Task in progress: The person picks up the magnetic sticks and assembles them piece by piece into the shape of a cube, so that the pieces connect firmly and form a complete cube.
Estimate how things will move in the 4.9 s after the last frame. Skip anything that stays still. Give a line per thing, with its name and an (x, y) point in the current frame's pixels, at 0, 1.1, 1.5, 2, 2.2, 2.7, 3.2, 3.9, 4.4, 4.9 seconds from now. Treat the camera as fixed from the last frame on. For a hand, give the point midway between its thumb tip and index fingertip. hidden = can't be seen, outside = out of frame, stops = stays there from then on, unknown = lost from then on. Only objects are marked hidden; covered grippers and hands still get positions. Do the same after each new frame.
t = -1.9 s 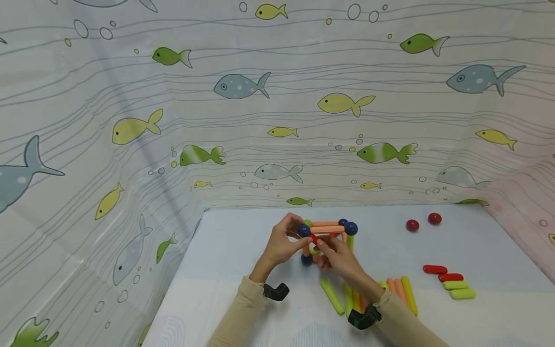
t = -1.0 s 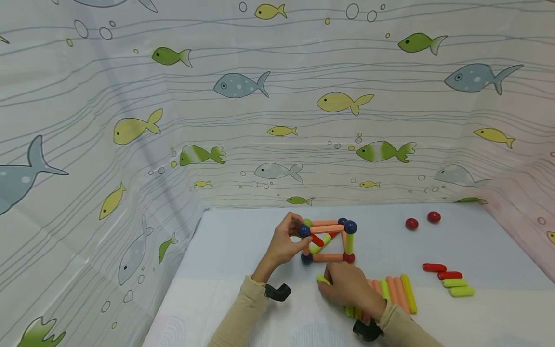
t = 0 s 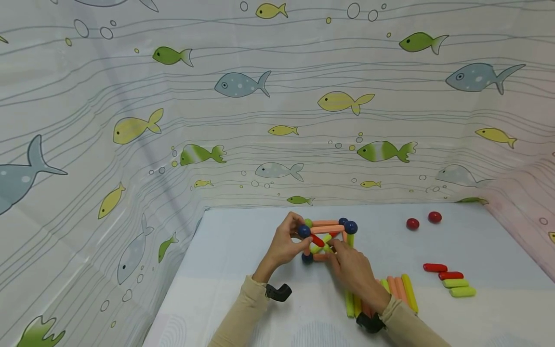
left hand: (304, 232) (303, 232) (303, 232) (303, 231) (303, 232) (303, 233) (303, 233) (304, 232) (303, 247) (298, 248)
right hand: (323, 252) (324, 261) (329, 261) (328, 261) (325, 255) (322, 248) (346, 231) (341, 254) (343, 261) (336, 266)

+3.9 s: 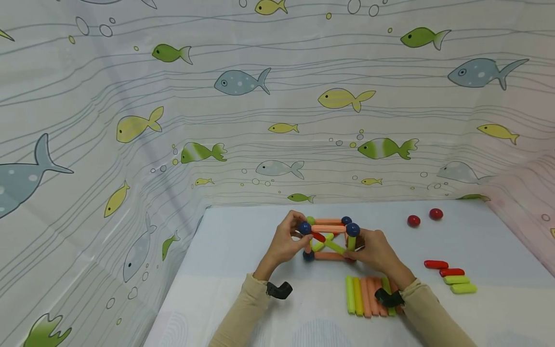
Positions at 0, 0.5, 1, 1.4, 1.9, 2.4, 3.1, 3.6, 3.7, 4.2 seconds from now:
magnetic stick-and-ball cube frame: (330, 239) (329, 239) (329, 238) (327, 228) stops
short red magnetic stick: (318, 236) (318, 236) (314, 229) (308, 215) hidden hidden hidden hidden hidden hidden
long lime-green magnetic stick: (336, 247) (336, 247) (330, 247) (315, 236) (308, 231) hidden hidden hidden hidden hidden
left hand: (305, 230) (304, 245) (299, 246) (294, 228) (289, 217) (316, 221) (311, 223) stops
right hand: (342, 251) (344, 258) (336, 264) (318, 254) (309, 252) (312, 253) (339, 264) (342, 283) stops

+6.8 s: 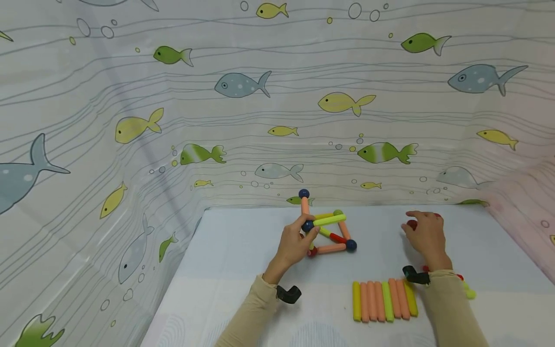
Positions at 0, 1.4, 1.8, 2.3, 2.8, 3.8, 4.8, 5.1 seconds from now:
long yellow magnetic stick: (356, 301) (356, 301) (356, 301) (356, 301) (355, 303) (355, 235) stops

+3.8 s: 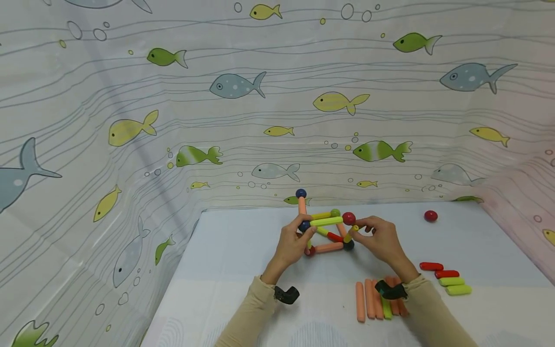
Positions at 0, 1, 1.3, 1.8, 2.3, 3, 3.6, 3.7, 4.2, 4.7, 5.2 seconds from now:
long peach magnetic stick: (360, 302) (360, 302) (360, 302) (360, 302) (360, 302) (360, 302) (360, 302) (360, 302) (360, 302) (359, 301) (356, 288)
left hand: (311, 225) (311, 225) (311, 225) (311, 223) (309, 222) (303, 245) (303, 246) (303, 246) (303, 248) (297, 227) (301, 225)
right hand: (348, 230) (343, 226) (342, 228) (341, 227) (340, 237) (340, 245) (340, 245) (342, 244) (358, 273) (350, 295) (354, 285)

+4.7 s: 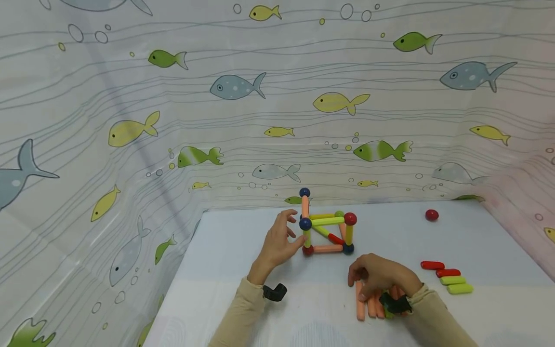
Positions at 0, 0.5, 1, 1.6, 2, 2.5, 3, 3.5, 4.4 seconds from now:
long peach magnetic stick: (360, 301) (357, 287) (352, 280) (330, 240) (324, 236) stops
short red magnetic stick: (432, 265) (432, 265) (432, 265) (432, 265) (432, 265) (432, 265) (432, 265) (433, 267) (377, 252)
right hand: (351, 295) (355, 285) (353, 278) (331, 247) (324, 242) (319, 240) (335, 243) (422, 258) (373, 259)

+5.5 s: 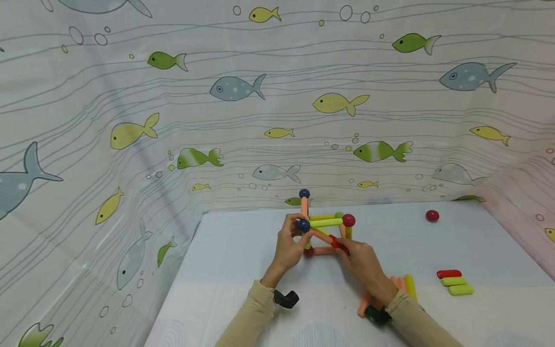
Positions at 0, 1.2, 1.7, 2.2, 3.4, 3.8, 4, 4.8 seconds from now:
long lime-green magnetic stick: (326, 223) (326, 223) (326, 222) (326, 223) (302, 215) stops
red magnetic ball: (349, 220) (349, 220) (349, 220) (348, 222) (306, 232) stops
long yellow magnetic stick: (349, 233) (349, 233) (349, 237) (349, 238) (306, 247) hidden hidden hidden
long peach magnetic stick: (365, 303) (365, 303) (365, 303) (365, 303) (365, 303) (365, 303) (365, 303) (350, 269)
left hand: (306, 226) (305, 225) (305, 226) (302, 227) (288, 228) (306, 227) (309, 233) (305, 235)
right hand: (332, 248) (352, 232) (341, 248) (342, 249) (305, 272) (317, 274) (345, 280) (352, 265)

